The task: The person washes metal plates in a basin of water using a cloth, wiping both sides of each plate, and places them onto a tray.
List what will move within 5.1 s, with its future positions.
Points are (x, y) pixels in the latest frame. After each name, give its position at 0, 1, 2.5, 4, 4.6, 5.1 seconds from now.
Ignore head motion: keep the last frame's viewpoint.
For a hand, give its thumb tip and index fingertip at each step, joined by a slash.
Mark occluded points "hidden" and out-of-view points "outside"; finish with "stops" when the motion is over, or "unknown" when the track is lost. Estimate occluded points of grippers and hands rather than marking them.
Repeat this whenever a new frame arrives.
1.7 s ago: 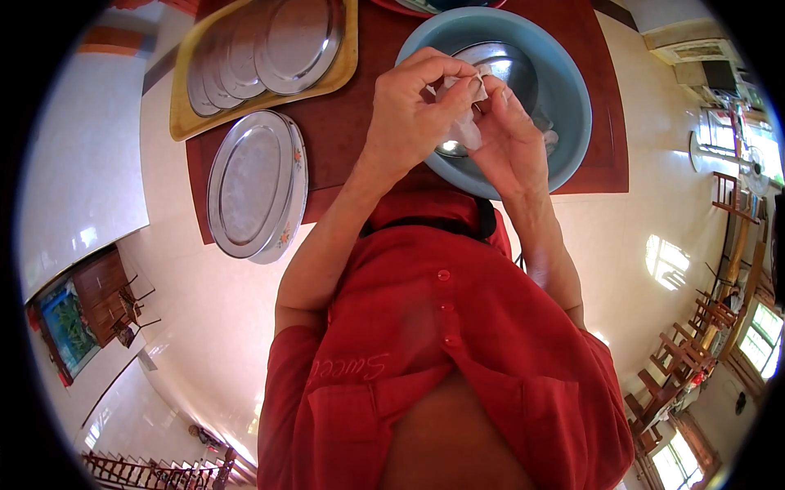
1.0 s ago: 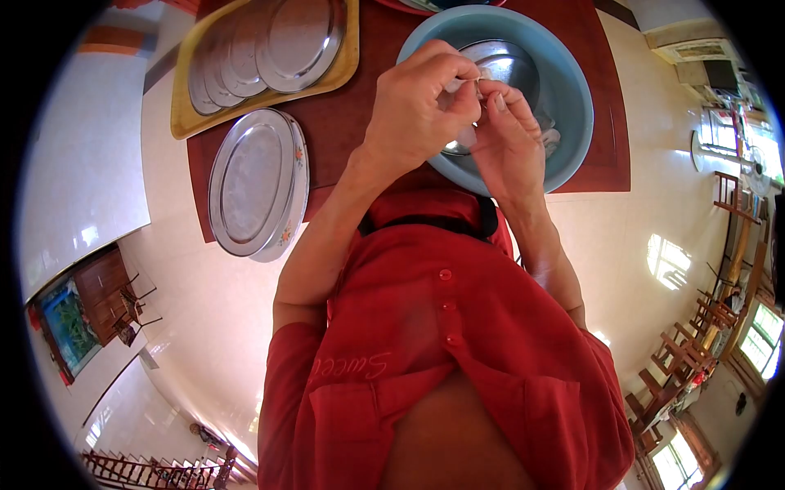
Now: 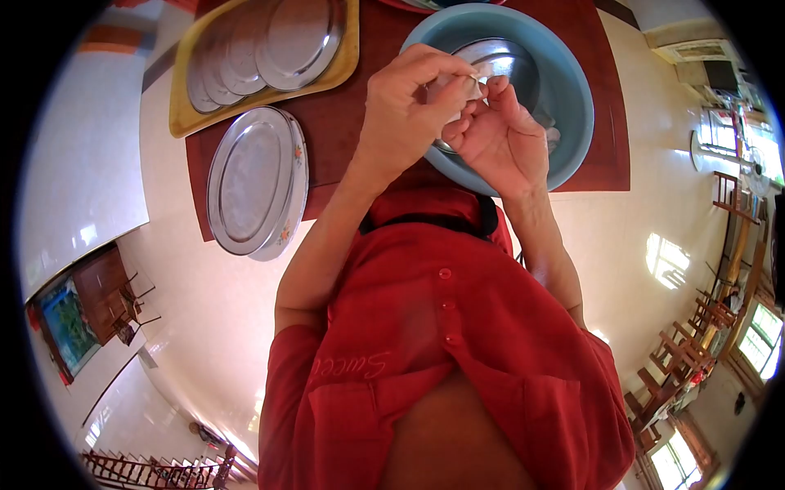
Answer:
crumpled white tissue: (454, 96) (449, 89) (531, 107) (572, 40) stops
white dishcloth: (551, 135) (551, 135) (551, 135) (546, 127) (516, 45) (540, 64)
oval steel plate: (495, 73) (495, 73) (495, 73) (482, 89) (488, 93) (488, 96)
left hand: (462, 82)/(467, 73) (465, 86)/(467, 76) (517, 117)/(527, 98) (432, 72)/(424, 61) (446, 86)/(431, 70) (443, 81)/(434, 69)
right hand: (523, 94)/(504, 83) (496, 98)/(476, 84) (548, 101)/(540, 89) (539, 112)/(545, 105) (503, 62)/(496, 46) (527, 75)/(531, 61)

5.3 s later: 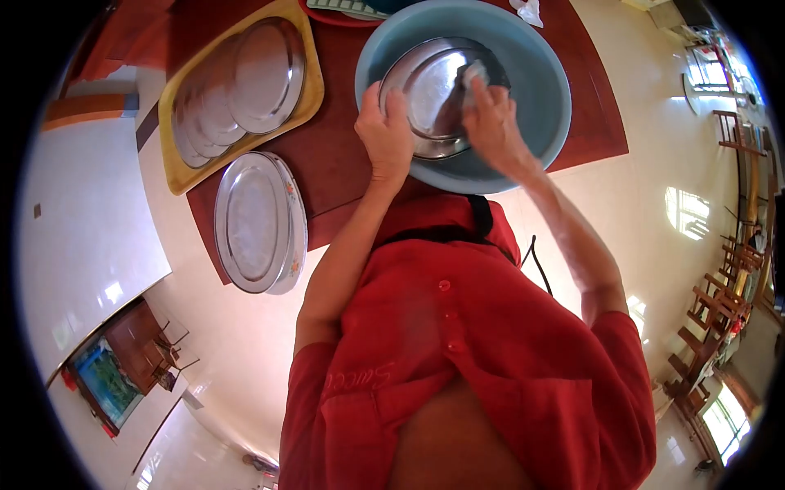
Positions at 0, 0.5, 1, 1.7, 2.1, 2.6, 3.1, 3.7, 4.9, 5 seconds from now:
white dishcloth: (475, 77) (442, 39) (493, 53) (492, 120) (482, 99) (480, 118) (486, 121) (497, 113) (497, 92) (500, 96)
oval steel plate: (442, 98) (437, 102) (438, 105) (404, 96) (406, 77) (396, 95) stops
left hand: (395, 91)/(383, 79) (395, 94)/(384, 83) (396, 89)/(385, 78) (367, 77)/(361, 68) (360, 57)/(345, 48) (408, 71)/(378, 60) (457, 75)/(499, 112) (512, 94)/(512, 92) (523, 114)/(501, 107) (525, 118)/(504, 112)
right hand: (473, 109)/(475, 80) (453, 51)/(441, 36) (498, 73)/(501, 58) (488, 112)/(509, 88) (489, 141)/(472, 109) (494, 124)/(482, 97) (500, 129)/(490, 119) (496, 73)/(482, 72) (474, 44)/(476, 68) (476, 53)/(482, 74)

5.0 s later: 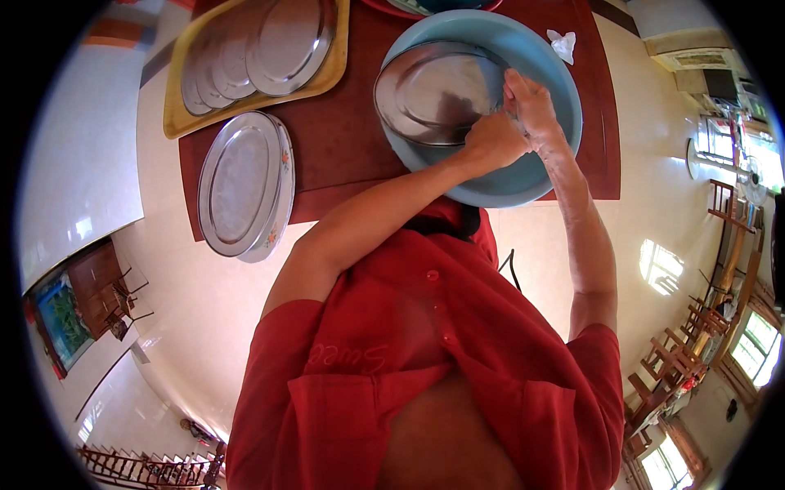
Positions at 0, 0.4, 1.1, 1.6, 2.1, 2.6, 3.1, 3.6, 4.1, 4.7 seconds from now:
white dishcloth: (518, 119) (529, 125) (568, 116) (597, 184) (526, 174) (493, 168) (491, 169) (489, 169) (493, 161) (495, 153)
oval steel plate: (440, 93) (440, 93) (440, 93) (440, 93) (440, 93) (440, 93) (440, 93) (440, 93) (440, 93) (460, 96)
left hand: (534, 145)/(515, 134) (538, 156)/(518, 144) (471, 63)/(487, 72) (435, 52)/(474, 58) (458, 85)/(471, 56) (457, 86)/(476, 61) (460, 96)/(477, 65) (460, 82)/(483, 66) (438, 74)/(445, 54) (410, 80)/(400, 79)
right hand: (507, 72)/(506, 94) (537, 82)/(522, 100) (608, 122)/(612, 90) (625, 141)/(603, 111) (546, 149)/(533, 120) (501, 123)/(488, 115) (500, 126)/(489, 117) (499, 126)/(491, 118) (502, 128)/(495, 108) (511, 142)/(512, 114)

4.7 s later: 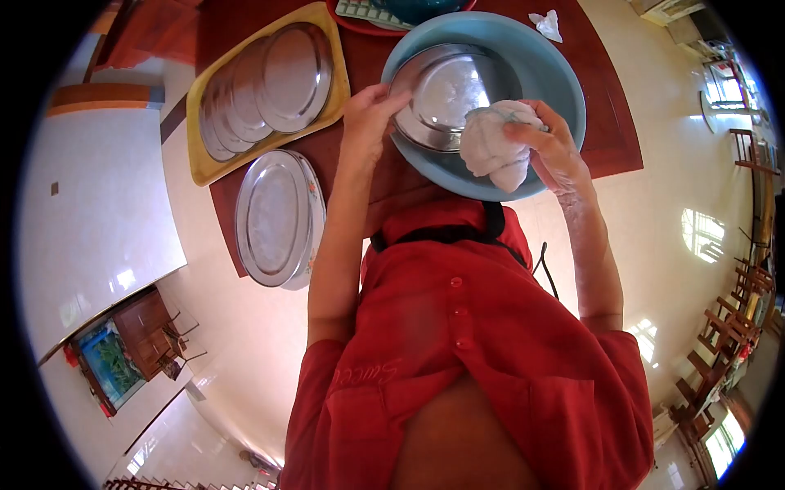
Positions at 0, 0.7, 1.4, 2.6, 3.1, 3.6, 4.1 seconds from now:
white dishcloth: (498, 143) (433, 101) (520, 36) (592, 84) (609, 77) outside (468, 10)
oval steel plate: (450, 97) (508, 62) (452, 78) (493, 88) (505, 98) (488, 73) (459, 82)
left hand: (405, 94)/(398, 95) (466, 130)/(469, 95) (379, 90)/(371, 69) (428, 154)/(382, 73) (411, 125)/(416, 78) (446, 143)/(449, 115) (421, 123)/(426, 108)
right hand: (508, 129)/(506, 103) (445, 130)/(445, 99) (529, 42)/(534, 30) (589, 64)/(583, 53) (613, 51)/(593, 39) (486, 38)/(487, 24) (484, 13)/outside

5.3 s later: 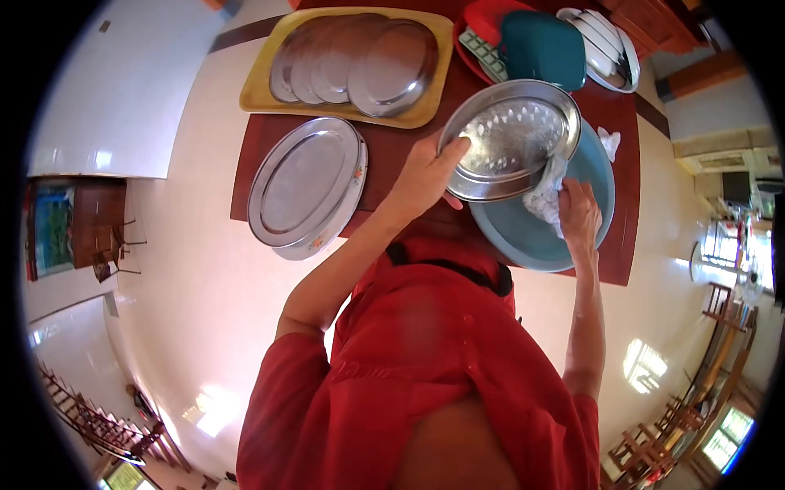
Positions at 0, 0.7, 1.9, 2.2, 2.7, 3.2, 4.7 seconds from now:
white dishcloth: (548, 194) (531, 210) (533, 195) (529, 194) (520, 196) (521, 203) (573, 198)
oval steel plate: (510, 140) (414, 60) (396, 63) stops
oval steel plate: (304, 181) (304, 181) (304, 181) (304, 181) (307, 182) (310, 185) (518, 188)
left hand: (463, 141)/(470, 136) (354, 105)/(365, 66) (374, 101)/(397, 80) (379, 105)/(397, 82) (273, 176)/(265, 163) (269, 171)/(266, 166) (518, 146)/(525, 139)
right hand: (567, 190)/(564, 183) (535, 199)/(543, 180) (519, 213)/(527, 195) (518, 212)/(523, 194) (516, 211)/(520, 193) (521, 213)/(524, 197) (576, 191)/(587, 175)

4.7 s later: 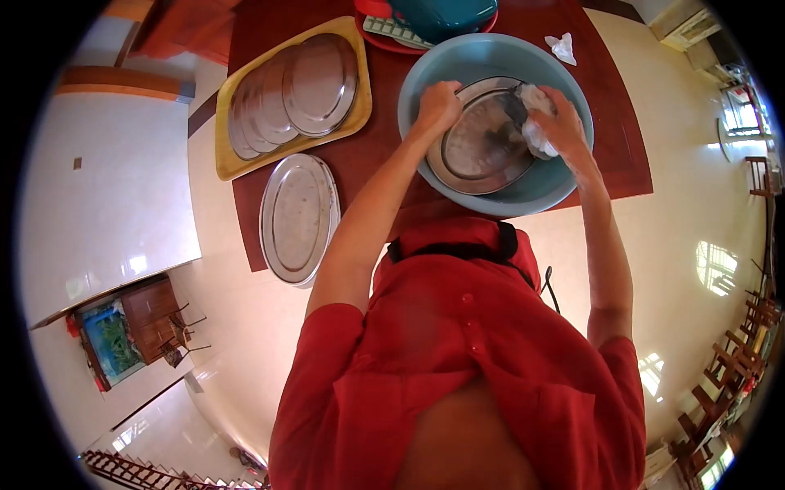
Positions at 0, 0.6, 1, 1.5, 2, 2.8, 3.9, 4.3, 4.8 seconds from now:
white dishcloth: (536, 120) (508, 93) (487, 86) (469, 129) (507, 96) (473, 127) (469, 131) (496, 149) (512, 103)
left hand: (455, 95)/(462, 85) (452, 124)/(455, 118) (444, 88)/(466, 89) (452, 99)/(462, 94) (454, 104)/(457, 94) (438, 93)/(458, 98) (445, 97)/(456, 108) (464, 118)/(458, 96) (458, 122)/(445, 90)
right hand: (534, 111)/(541, 89) (512, 108)/(516, 93) (478, 99)/(482, 88) (473, 149)/(456, 127) (523, 106)/(512, 89) (460, 137)/(457, 121) (463, 154)/(457, 138) (503, 173)/(496, 154) (519, 113)/(516, 96)

